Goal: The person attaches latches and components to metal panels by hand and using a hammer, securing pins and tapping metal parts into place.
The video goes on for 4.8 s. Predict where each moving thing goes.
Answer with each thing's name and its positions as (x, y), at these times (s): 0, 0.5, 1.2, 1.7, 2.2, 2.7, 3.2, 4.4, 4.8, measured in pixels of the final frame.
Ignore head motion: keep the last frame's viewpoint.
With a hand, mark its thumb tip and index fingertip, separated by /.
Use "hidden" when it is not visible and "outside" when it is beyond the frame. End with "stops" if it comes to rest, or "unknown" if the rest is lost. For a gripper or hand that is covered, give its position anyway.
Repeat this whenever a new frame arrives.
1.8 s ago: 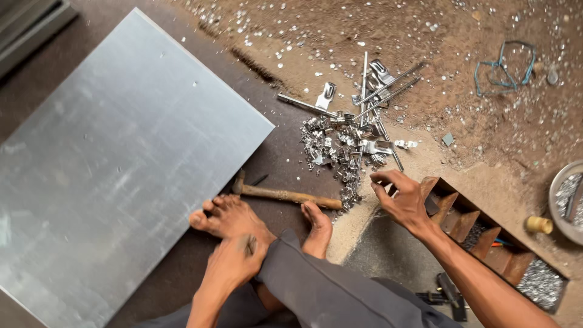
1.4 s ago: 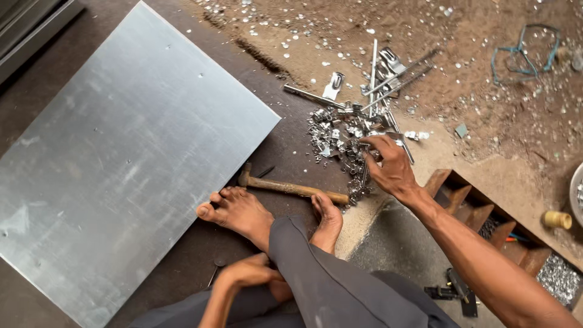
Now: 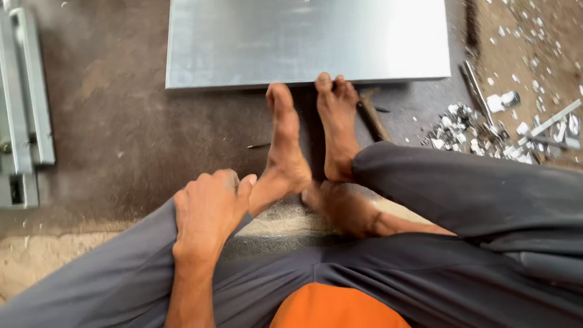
latch rod with hasp: hidden hidden hidden hidden hidden hidden hidden (514, 163) outside
small metal latch brackets: hidden hidden hidden hidden hidden hidden (420, 148) (306, 58) (311, 66)
left hand: (254, 185)/(234, 196) (284, 163)/(262, 165) (316, 208)/(305, 182) (313, 71)/(319, 86) (434, 153)/(447, 156) (429, 153)/(447, 159) (442, 135)/(432, 150) (305, 53)/(314, 34) (211, 40)/(191, 46)
right hand: (318, 91)/(329, 93) (315, 112)/(321, 108) (484, 197)/(482, 193) (471, 168)/(480, 157) (460, 165)/(461, 161) (477, 166)/(480, 163) (457, 156)/(461, 153) (514, 143)/(534, 136) (510, 70)/(502, 67)

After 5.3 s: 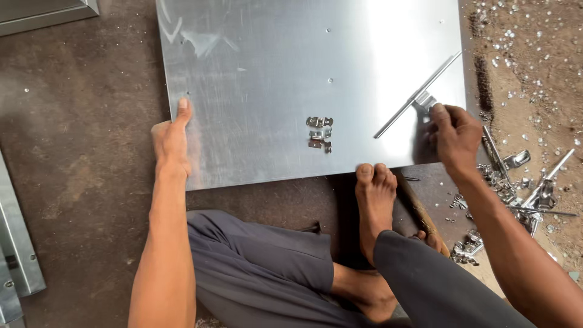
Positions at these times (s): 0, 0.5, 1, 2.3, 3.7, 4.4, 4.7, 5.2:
sheet metal panel: (314, 82) (311, 113) stops
latch rod with hasp: (420, 96) (408, 117) (406, 135) (369, 154) (326, 155) (327, 156) (327, 157) (332, 155)
small metal latch brackets: (320, 133) (323, 138) (322, 142) (320, 161) hidden hidden hidden hidden
left hand: (185, 106)/(178, 136) (332, 151)/(329, 139) (329, 153)/(326, 147) (320, 166)/(320, 155) (322, 178)/(321, 168) (324, 140)/(307, 128) (320, 114)/(306, 100) (327, 168)/(315, 96)
right hand: (441, 109)/(435, 113) (411, 142)/(399, 143) (406, 158)/(394, 153) (389, 170)/(371, 175) (357, 162)/(335, 150) (357, 171)/(340, 147) (357, 172)/(339, 148) (421, 189)/(421, 177)

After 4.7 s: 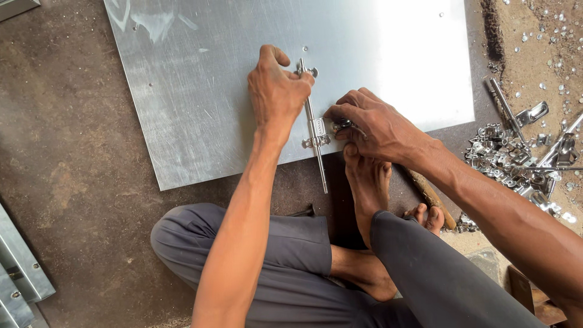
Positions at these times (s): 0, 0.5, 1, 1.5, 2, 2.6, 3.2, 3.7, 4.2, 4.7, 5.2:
black marker pen: hidden hidden (411, 153) (396, 146) (331, 148) (318, 154) (331, 78) (323, 80) (304, 82) (372, 92) (364, 120)
left hand: (305, 76)/(287, 61) (316, 139)/(297, 55) (314, 139)/(301, 59) (312, 138)/(295, 59) (313, 138)/(300, 62) (314, 137)/(300, 63) (312, 137)/(300, 66) (313, 136)/(300, 65) (312, 135)/(299, 64) (311, 135)/(297, 62) (310, 135)/(290, 58)
right hand: (349, 142)/(328, 116) (423, 155)/(424, 141) (417, 163)/(415, 145) (394, 158)/(400, 145) (334, 151)/(331, 139) (320, 157)/(315, 145) (329, 78)/(329, 70) (316, 75)/(316, 68) (302, 84)/(299, 73) (376, 105)/(369, 104) (365, 126)/(354, 127)

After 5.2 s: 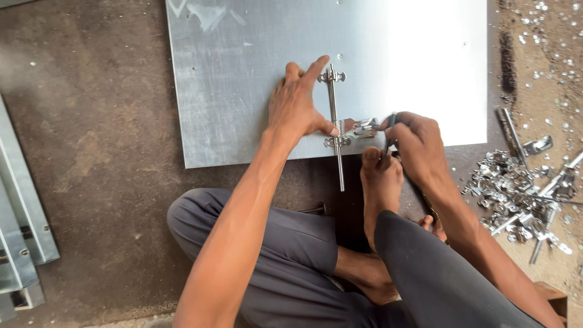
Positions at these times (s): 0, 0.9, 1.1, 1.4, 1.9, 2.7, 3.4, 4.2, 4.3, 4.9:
sheet metal panel: (330, 71) (330, 71) (330, 71) (330, 71) (330, 71) (330, 71) (321, 107) (326, 99) stops
wooden-handled hammer: (430, 205) (430, 205) (430, 205) (430, 205) (430, 205) (430, 205) (430, 205) (430, 205) (430, 205) (394, 191)
latch rod with hasp: (339, 127) (329, 130) (329, 128) (329, 129) (308, 119) (311, 170) (257, 190) stops
flat-headed steel punch: (315, 210) (315, 210) (315, 210) (315, 210) (315, 210) (315, 210) (315, 210) (315, 210) (315, 210) (286, 209)
black marker pen: (390, 123) (378, 139) (384, 137) (380, 127) (424, 161) (489, 173) (489, 173) hidden hidden hidden
small metal latch brackets: hidden (359, 126) (360, 126) (359, 127) (334, 117) (334, 117) hidden hidden hidden hidden
left hand: (333, 135)/(322, 61) (359, 141)/(357, 128) (360, 141)/(358, 128) (358, 140)/(358, 127) (318, 89)/(301, 57) (317, 182)/(343, 166) (227, 163)/(239, 163) (264, 164)/(267, 164) (265, 163)/(268, 163) (285, 208)/(282, 199)
right hand: (389, 130)/(376, 130) (376, 145)/(377, 131) (379, 138)/(380, 129) (373, 131)/(374, 120) (418, 167)/(426, 151) (380, 140)/(382, 122) (457, 151)/(456, 141) (470, 143)/(465, 147) (468, 143)/(465, 145) (406, 205)/(413, 193)

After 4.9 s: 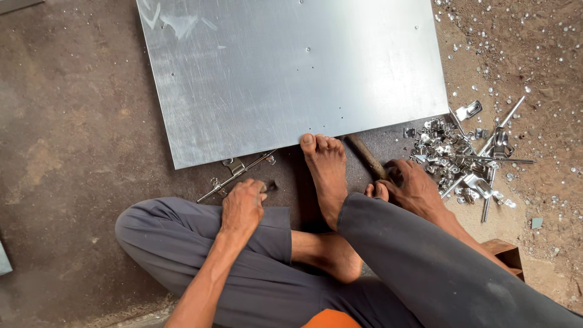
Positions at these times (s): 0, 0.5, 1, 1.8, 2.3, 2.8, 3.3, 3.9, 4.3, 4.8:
wooden-handled hammer: (372, 162) (409, 155) (356, 138) (365, 134) (389, 132) (364, 137) (400, 125) (386, 108) (409, 117) (378, 132)
flat-headed steel punch: (269, 187) (308, 109) (309, 115) (314, 115) (323, 106) (326, 114) (329, 86) (340, 81) (341, 96) (348, 102)
left hand: (267, 192)/(263, 183) (314, 116)/(313, 108) (312, 121)/(312, 114) (315, 118)/(314, 111) (320, 113)/(321, 107) (327, 114)/(330, 109) (330, 96)/(331, 92) (345, 91)/(343, 85) (341, 103)/(342, 95) (349, 105)/(350, 96)
right hand: (383, 178)/(389, 167) (429, 205)/(427, 182) (403, 179)/(396, 155) (410, 176)/(404, 162) (421, 174)/(413, 160) (415, 175)/(409, 160) (427, 174)/(419, 164) (434, 156)/(426, 157) (442, 166)/(431, 161) (440, 170)/(432, 160)

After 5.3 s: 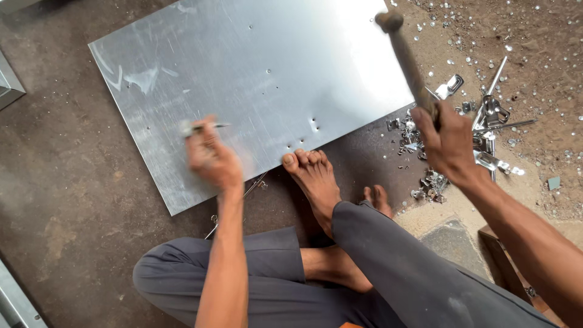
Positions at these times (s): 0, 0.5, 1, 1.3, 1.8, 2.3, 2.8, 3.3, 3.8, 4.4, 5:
sheet metal panel: (255, 87) (259, 102) (257, 114) (257, 114) (257, 114) (257, 114) (257, 114) (257, 114) (257, 114) (259, 94) (224, 82)
wooden-handled hammer: (406, 64) (426, 83) (321, 132) (316, 140) (359, 106) (359, 108) (344, 122) (383, 103) (407, 192) (379, 194) (379, 194)
latch rod with hasp: (246, 192) hidden hidden hidden hidden hidden hidden hidden hidden (231, 212) (241, 217)
flat-headed steel punch: (200, 128) (149, 198) (240, 104) (246, 103) (277, 105) (264, 95) (297, 98) (285, 103) (267, 177) (295, 230) (295, 230)
left hand: (207, 132)/(206, 126) (157, 187)/(162, 188) (248, 107)/(250, 105) (255, 107)/(256, 105) (281, 111)/(276, 108) (277, 103)/(278, 100) (298, 107)/(295, 102) (288, 108)/(286, 106) (268, 180)/(270, 187) (259, 202)/(241, 183) (258, 239)/(238, 207)
right hand: (411, 115)/(423, 125) (429, 127)/(436, 125) (353, 170)/(354, 159) (351, 171)/(354, 160) (383, 157)/(376, 158) (385, 164)/(382, 165) (395, 159)/(388, 155) (402, 167)/(397, 167) (443, 217)/(438, 203) (381, 137)/(375, 120) (421, 151)/(420, 141)

